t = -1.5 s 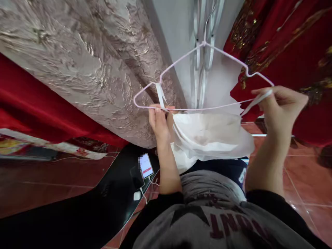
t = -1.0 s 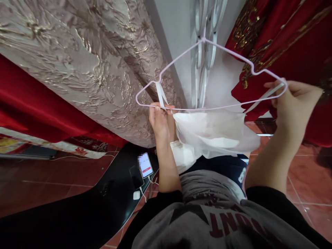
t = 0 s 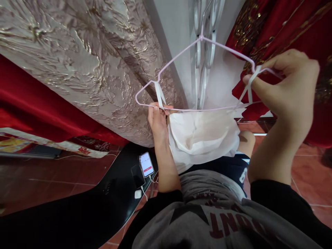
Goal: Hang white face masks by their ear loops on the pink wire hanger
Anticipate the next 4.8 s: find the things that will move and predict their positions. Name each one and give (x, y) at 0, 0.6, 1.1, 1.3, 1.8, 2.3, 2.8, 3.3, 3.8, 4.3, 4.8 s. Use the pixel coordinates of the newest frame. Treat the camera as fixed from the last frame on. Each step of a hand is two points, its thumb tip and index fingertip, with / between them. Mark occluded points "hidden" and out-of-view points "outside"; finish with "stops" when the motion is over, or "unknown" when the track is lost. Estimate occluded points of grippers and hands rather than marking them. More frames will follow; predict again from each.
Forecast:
pink wire hanger: (205, 77) (208, 75) (211, 75) (210, 77) (203, 75) (202, 76) (203, 76) (203, 76) (208, 75) (213, 75) (215, 74)
white fabric mask with loops: (203, 136) (198, 136) (204, 139) (199, 139) (202, 139) (201, 138) (201, 139) (207, 134) (203, 141) (194, 140) (199, 141)
left hand: (157, 102)/(161, 109) (164, 106)/(168, 108) (146, 102)/(159, 100) (132, 106)/(126, 98) (151, 100)/(159, 111) (150, 101)/(159, 112) (150, 99)/(157, 111) (153, 100)/(159, 111) (157, 99)/(163, 111) (141, 113)/(143, 108) (170, 85)/(164, 93)
right hand: (243, 76)/(245, 72) (205, 108)/(204, 108) (210, 106)/(211, 109) (210, 107)/(210, 109) (237, 102)/(240, 95) (240, 98)/(243, 90) (233, 93)/(230, 95) (268, 75)/(275, 66) (234, 100)/(234, 94) (222, 103)/(220, 105) (221, 105)/(220, 104)

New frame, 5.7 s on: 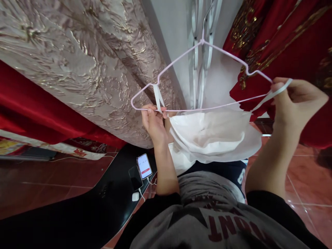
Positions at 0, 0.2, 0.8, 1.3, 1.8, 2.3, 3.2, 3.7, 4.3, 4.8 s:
white fabric mask with loops: (211, 136) (206, 133) (201, 136) (200, 139) (196, 139) (197, 142) (198, 138) (200, 137) (203, 142) (188, 142)
left hand: (148, 103)/(154, 112) (146, 103)/(153, 112) (148, 102)/(152, 112) (152, 100)/(155, 111) (159, 105)/(161, 108) (134, 108)/(161, 106) (153, 103)/(161, 110) (155, 102)/(160, 109) (156, 102)/(160, 109) (135, 113)/(135, 114)
right hand: (274, 84)/(271, 80) (263, 75)/(263, 71) (235, 84)/(249, 79) (257, 77)/(253, 71) (200, 112)/(201, 113) (207, 106)/(208, 112) (236, 100)/(238, 95) (245, 84)/(245, 75) (228, 92)/(228, 88) (219, 102)/(223, 108)

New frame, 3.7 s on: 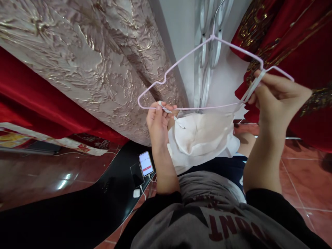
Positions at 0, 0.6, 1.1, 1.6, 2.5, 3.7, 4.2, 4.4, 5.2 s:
pink wire hanger: (213, 75) (214, 75) (214, 74) (217, 74) (212, 75) (218, 77) (219, 75) (208, 77) (206, 76)
white fabric mask with loops: (204, 137) (208, 142) (192, 141) (198, 141) (217, 134) (203, 138) (196, 136) (197, 139) (204, 137)
left hand: (160, 99)/(164, 107) (161, 99)/(164, 107) (139, 111)/(139, 111) (163, 82)/(166, 93) (157, 100)/(166, 109) (177, 114)/(181, 116) (145, 101)/(138, 94) (158, 101)/(165, 104) (157, 95)/(166, 111)
right hand: (253, 84)/(253, 74) (235, 91)/(234, 87) (225, 102)/(229, 108) (224, 104)/(227, 109) (281, 77)/(273, 81) (216, 106)/(218, 110) (219, 105)/(222, 109) (213, 109)/(210, 110) (239, 100)/(237, 100)

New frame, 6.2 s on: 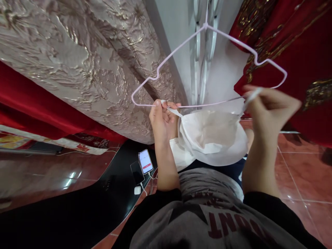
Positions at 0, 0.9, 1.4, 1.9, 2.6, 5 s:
pink wire hanger: (207, 68) (215, 67) (217, 68) (209, 68) stops
white fabric mask with loops: (210, 136) (192, 138) (196, 138) (209, 133) (198, 135) (206, 130)
right hand: (246, 91)/(245, 89) (210, 110)/(218, 105) (210, 109)/(217, 105) (267, 83)/(272, 74) (247, 75)/(255, 66) unknown

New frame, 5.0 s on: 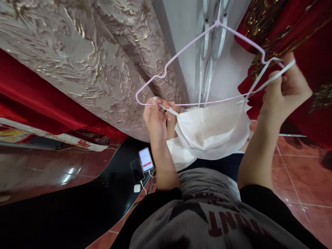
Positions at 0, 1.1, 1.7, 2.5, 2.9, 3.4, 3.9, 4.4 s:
pink wire hanger: (215, 66) (219, 66) (226, 66) (222, 65) (217, 66) (218, 67) (212, 67) (214, 67)
white fabric mask with loops: (211, 130) (198, 138) (196, 135) (201, 136) (216, 131) (208, 132) (205, 131) (203, 132)
left hand: (153, 94)/(159, 105) (155, 101)/(159, 100) (175, 86)/(168, 77) (155, 92)/(165, 106) (143, 85)/(155, 107) (143, 84)/(155, 107) (139, 84)/(154, 106) (140, 89)/(156, 108)

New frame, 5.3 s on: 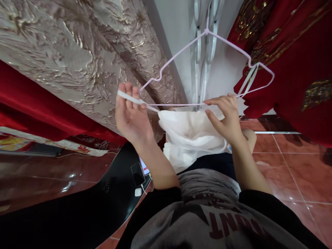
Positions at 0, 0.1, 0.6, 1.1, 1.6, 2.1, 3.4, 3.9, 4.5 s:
pink wire hanger: (206, 70) (205, 69) (198, 69) (202, 69) (212, 68) (212, 69) (205, 70) stops
white fabric mask with loops: (191, 135) (188, 135) (200, 133) (206, 129) (196, 136) (192, 139) (202, 133) (203, 135) (197, 135)
left hand: (115, 97)/(125, 89) (124, 101)/(124, 96) (156, 94)/(165, 104) (159, 95)/(164, 105) (159, 105)/(161, 101) (168, 90)/(162, 87) (151, 97)/(158, 107) (152, 102)/(163, 109) (121, 98)/(138, 94)
right hand: (206, 110)/(203, 105) (205, 112)/(201, 105) (243, 97)/(243, 90) (256, 82)/(293, 57) (211, 109)/(214, 103) (207, 114)/(213, 104) (234, 90)/(257, 71) (223, 111)/(230, 94) (216, 106)/(218, 105)

